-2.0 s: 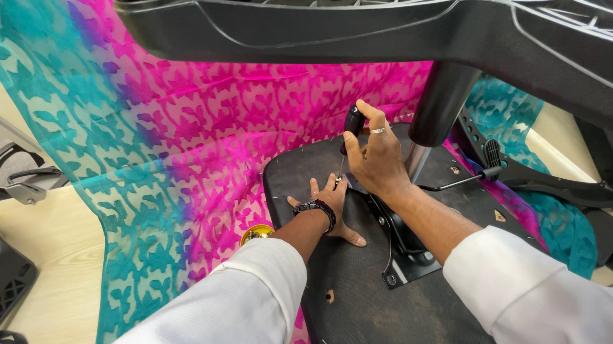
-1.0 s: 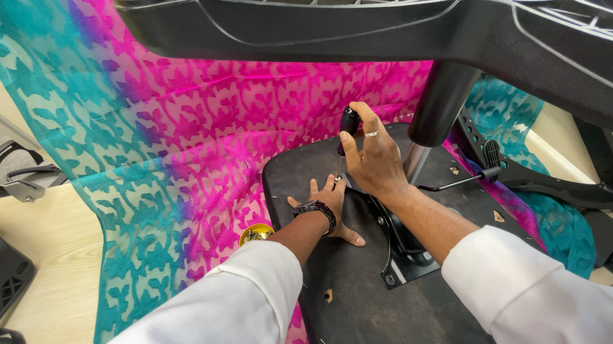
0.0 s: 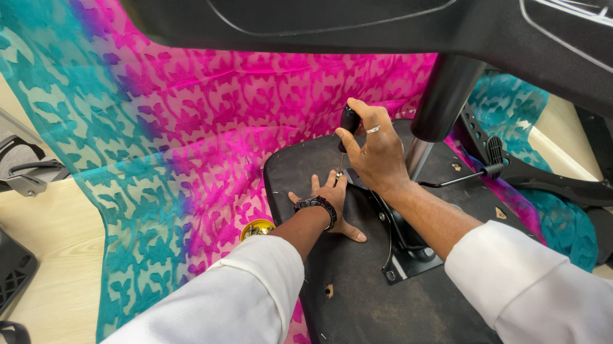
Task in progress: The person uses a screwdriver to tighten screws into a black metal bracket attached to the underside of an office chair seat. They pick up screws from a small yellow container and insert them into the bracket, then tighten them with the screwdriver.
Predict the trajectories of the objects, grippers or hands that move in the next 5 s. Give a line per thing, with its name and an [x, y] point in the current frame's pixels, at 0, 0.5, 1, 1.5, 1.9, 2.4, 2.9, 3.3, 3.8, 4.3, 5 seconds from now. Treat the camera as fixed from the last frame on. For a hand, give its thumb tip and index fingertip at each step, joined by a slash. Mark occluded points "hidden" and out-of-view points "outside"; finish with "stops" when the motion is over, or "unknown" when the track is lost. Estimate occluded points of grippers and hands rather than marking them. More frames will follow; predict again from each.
right hand: [338, 130]/[351, 98] [342, 129]/[353, 98] [344, 130]/[356, 100] [348, 125]/[363, 96] [346, 125]/[362, 95] [344, 124]/[361, 96] [344, 129]/[363, 99] [339, 129]/[354, 100] [345, 125]/[355, 101] [348, 118]/[360, 97] [341, 113]/[349, 95]

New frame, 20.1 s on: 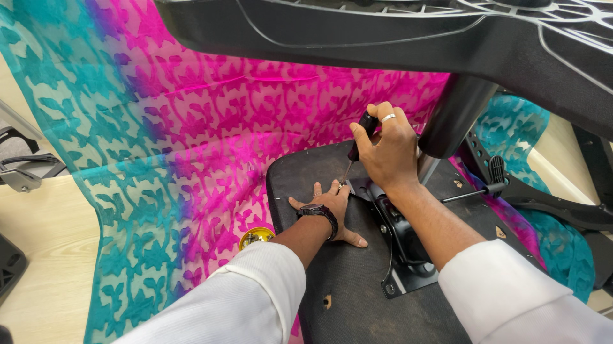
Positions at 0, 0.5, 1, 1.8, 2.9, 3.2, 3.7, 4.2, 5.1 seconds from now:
right hand: [356, 127]/[370, 115] [347, 129]/[363, 115] [350, 126]/[364, 114] [352, 124]/[368, 110] [344, 128]/[358, 115] [344, 129]/[357, 112] [343, 128]/[356, 112] [345, 128]/[360, 112] [351, 128]/[364, 112]

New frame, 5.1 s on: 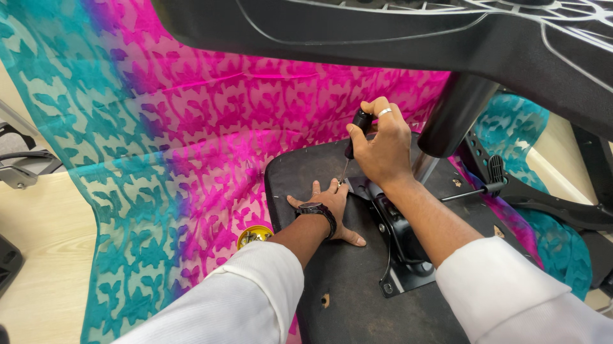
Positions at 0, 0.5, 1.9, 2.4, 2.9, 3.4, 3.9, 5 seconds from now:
black-handled screwdriver: [354, 141] [355, 139] [347, 143] [357, 143] [349, 143] [352, 143] [358, 145] [330, 255]
left hand: [364, 250]/[345, 188] [364, 250]/[345, 186] [365, 250]/[346, 188] [365, 252]/[346, 186] [366, 251]/[346, 187] [364, 251]/[345, 187] [365, 240]/[343, 195] [315, 284]/[312, 288]
right hand: [351, 126]/[364, 110] [351, 122]/[365, 107] [338, 125]/[352, 111] [349, 123]/[368, 112] [342, 127]/[354, 111] [346, 126]/[361, 112] [356, 129]/[373, 111] [336, 228]/[354, 213]

